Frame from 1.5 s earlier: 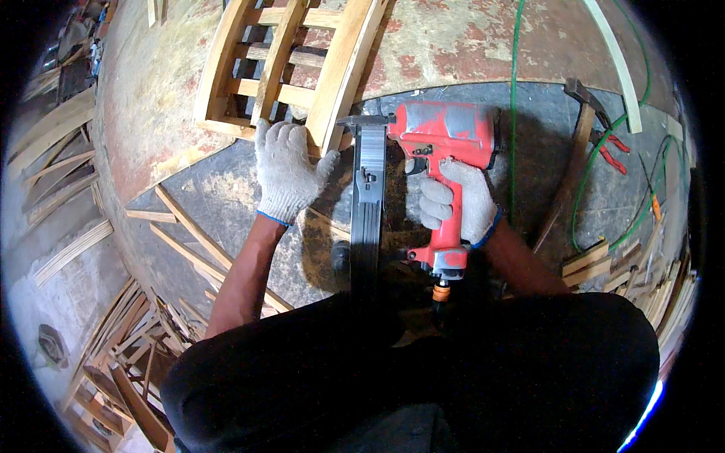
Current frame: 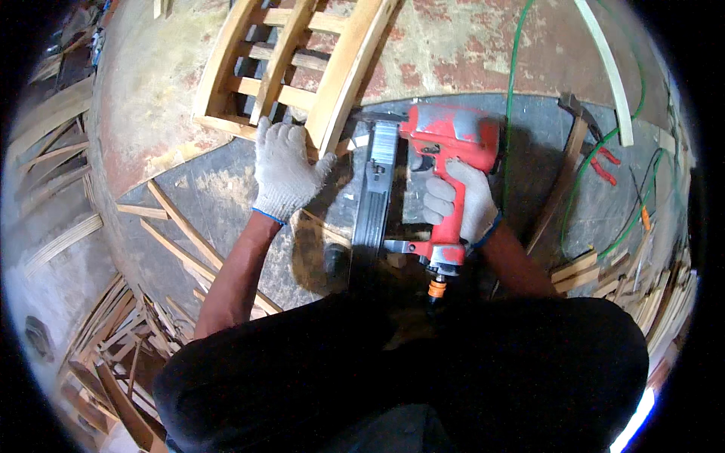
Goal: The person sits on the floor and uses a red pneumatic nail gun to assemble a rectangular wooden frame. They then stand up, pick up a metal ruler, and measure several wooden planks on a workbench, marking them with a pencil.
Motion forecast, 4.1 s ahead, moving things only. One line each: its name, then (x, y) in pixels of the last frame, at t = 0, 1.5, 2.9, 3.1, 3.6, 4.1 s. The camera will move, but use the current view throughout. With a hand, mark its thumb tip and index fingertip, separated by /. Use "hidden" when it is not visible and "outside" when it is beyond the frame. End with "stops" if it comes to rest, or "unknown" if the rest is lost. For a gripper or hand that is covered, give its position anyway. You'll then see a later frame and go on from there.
red pneumatic nail gun: (431, 176) (439, 205) stops
slatted wooden frame: (292, 59) (291, 112) (222, 133) (211, 127) (242, 99) (279, 123)
left hand: (333, 155)/(306, 142) (252, 275)/(243, 249) (171, 191)/(160, 187) (287, 175)/(295, 171) (273, 133)/(300, 112) (254, 180)/(274, 156)
right hand: (454, 160)/(438, 175) (434, 104)/(434, 64) (329, 65)/(369, 34) (310, 10)/outside (309, 24)/outside (394, 79)/(417, 75)

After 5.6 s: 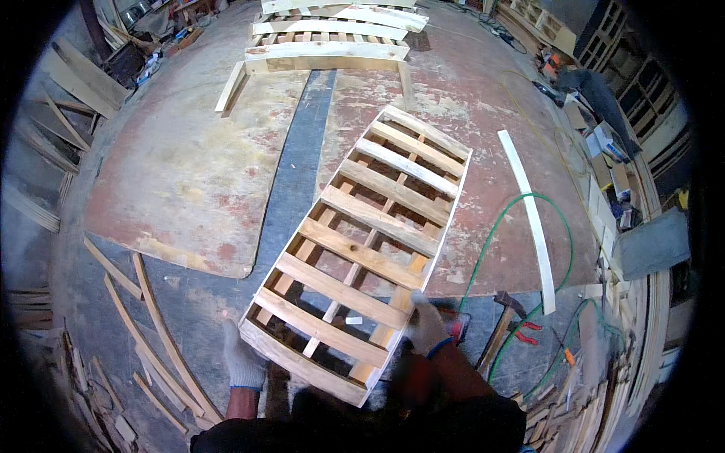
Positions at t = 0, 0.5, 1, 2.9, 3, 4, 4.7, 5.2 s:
slatted wooden frame: (362, 243) (352, 239) (353, 262) (384, 284) (386, 286) (304, 342) (343, 171) (343, 55)
left hand: (224, 319)/(249, 306) (199, 303)/(219, 291) (211, 327)/(226, 321) (304, 303)/(294, 309) (306, 303)/(297, 308) (171, 288)/(166, 302) (279, 19)/(250, 41) outside
right hand: (418, 291)/(399, 291) (389, 267)/(387, 260) (403, 298)/(397, 285) (432, 276)/(439, 281) (442, 257)/(449, 260) (320, 260)/(362, 278) (395, 29)/(425, 55) outside

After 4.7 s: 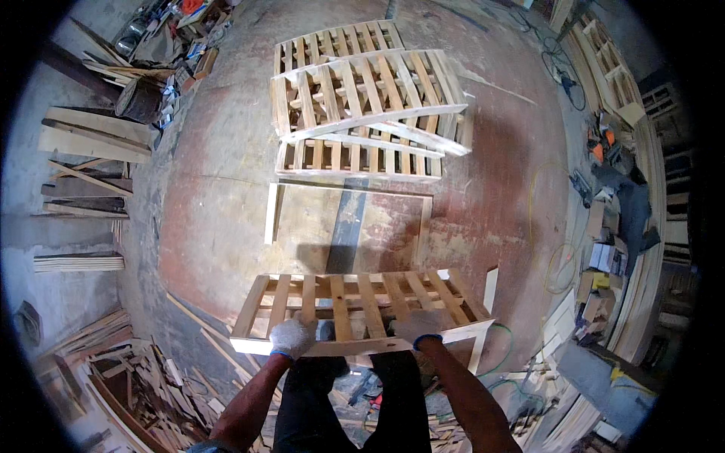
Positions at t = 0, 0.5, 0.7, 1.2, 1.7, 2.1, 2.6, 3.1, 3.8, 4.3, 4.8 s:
slatted wooden frame: (360, 311) (366, 179) (354, 92) (402, 87) stops
curved wooden rail with two legs: (351, 189) (351, 189) (351, 189) (351, 189) (351, 189) (351, 189) (351, 188) (373, 195) (406, 194) (424, 283) (372, 277)
left hand: (316, 322)/(300, 321) (299, 156)/(288, 155) (287, 56)/(280, 63) (291, 108)/(286, 113) (303, 244)/(299, 249) (291, 209)/(289, 212) (339, 190)/(340, 193) (304, 188)/(309, 188) (388, 113)/(397, 102) (427, 277)/(426, 263) (363, 270)/(367, 256)
right hand: (391, 323)/(410, 323) (404, 162)/(434, 171) (386, 60)/(416, 72) (386, 109)/(388, 111) (419, 219)/(419, 230) (429, 259)/(431, 267) (415, 260)/(414, 266) (409, 295)/(406, 297) (305, 387)/(303, 387) (267, 370)/(258, 366) (230, 364)/(224, 358)

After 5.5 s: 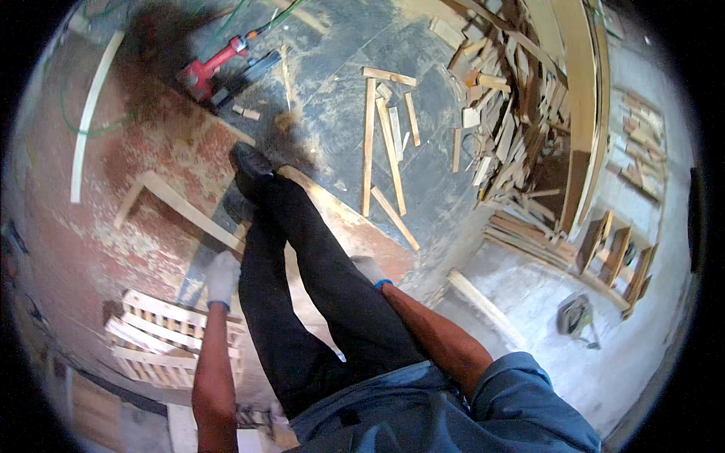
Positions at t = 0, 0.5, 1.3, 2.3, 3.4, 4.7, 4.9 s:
left hand: (234, 260)/(233, 262) (321, 331)/(319, 327) (445, 268)/(433, 266) unknown
right hand: (341, 266)/(343, 267) (364, 276)/(363, 278) (375, 269)/(371, 274) (427, 200)/(424, 206) (441, 16)/(435, 27) outside outside

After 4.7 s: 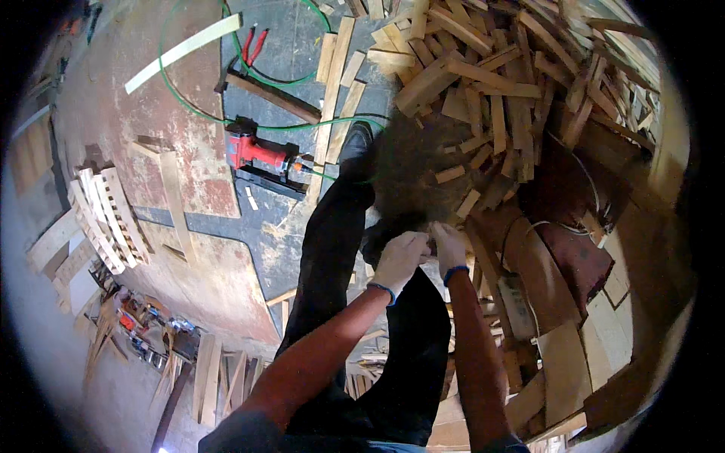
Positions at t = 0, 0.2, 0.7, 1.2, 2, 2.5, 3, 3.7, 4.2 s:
wooden slat: (498, 119) (498, 119) (498, 119) (519, 117) (493, 167) (403, 177) (420, 173) (408, 165) (416, 163)
wooden slat with dark knot: hidden hidden hidden hidden (537, 104) (537, 104) (537, 104) (532, 121) (563, 122)
left hand: (425, 242)/(428, 245) (418, 227)/(425, 227) (423, 217)/(424, 220) (415, 213)/(422, 220) (416, 207)/(422, 213) (402, 196)/(394, 191) (423, 201)/(413, 197) (411, 190)/(406, 191) (416, 188)/(413, 185)
right hand: (431, 224)/(425, 227) (450, 186)/(451, 190) (488, 130)/(506, 127) (504, 145)/(521, 150) (476, 215)/(464, 213) (457, 197)/(454, 200) (512, 82)/(519, 87) (517, 137)/(527, 142) (579, 147)/(567, 139)

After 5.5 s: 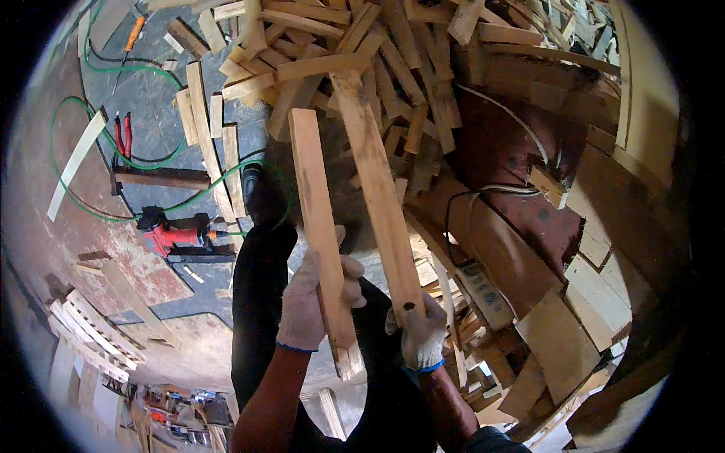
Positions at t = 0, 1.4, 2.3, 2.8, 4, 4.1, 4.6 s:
wooden slat: (324, 243) (318, 267) hidden (632, 351) (585, 377) (586, 377) (596, 366)
wooden slat with dark knot: (379, 193) (325, 222) (661, 361) (598, 348) (587, 377) (587, 377) (594, 367)
left hand: (310, 251)/(341, 236) (318, 258)/(327, 259) unknown
right hand: (404, 301)/(397, 302) (380, 311)/(383, 306) (604, 417)/(603, 403) (559, 384)/(563, 377) (580, 376)/(584, 373) stops

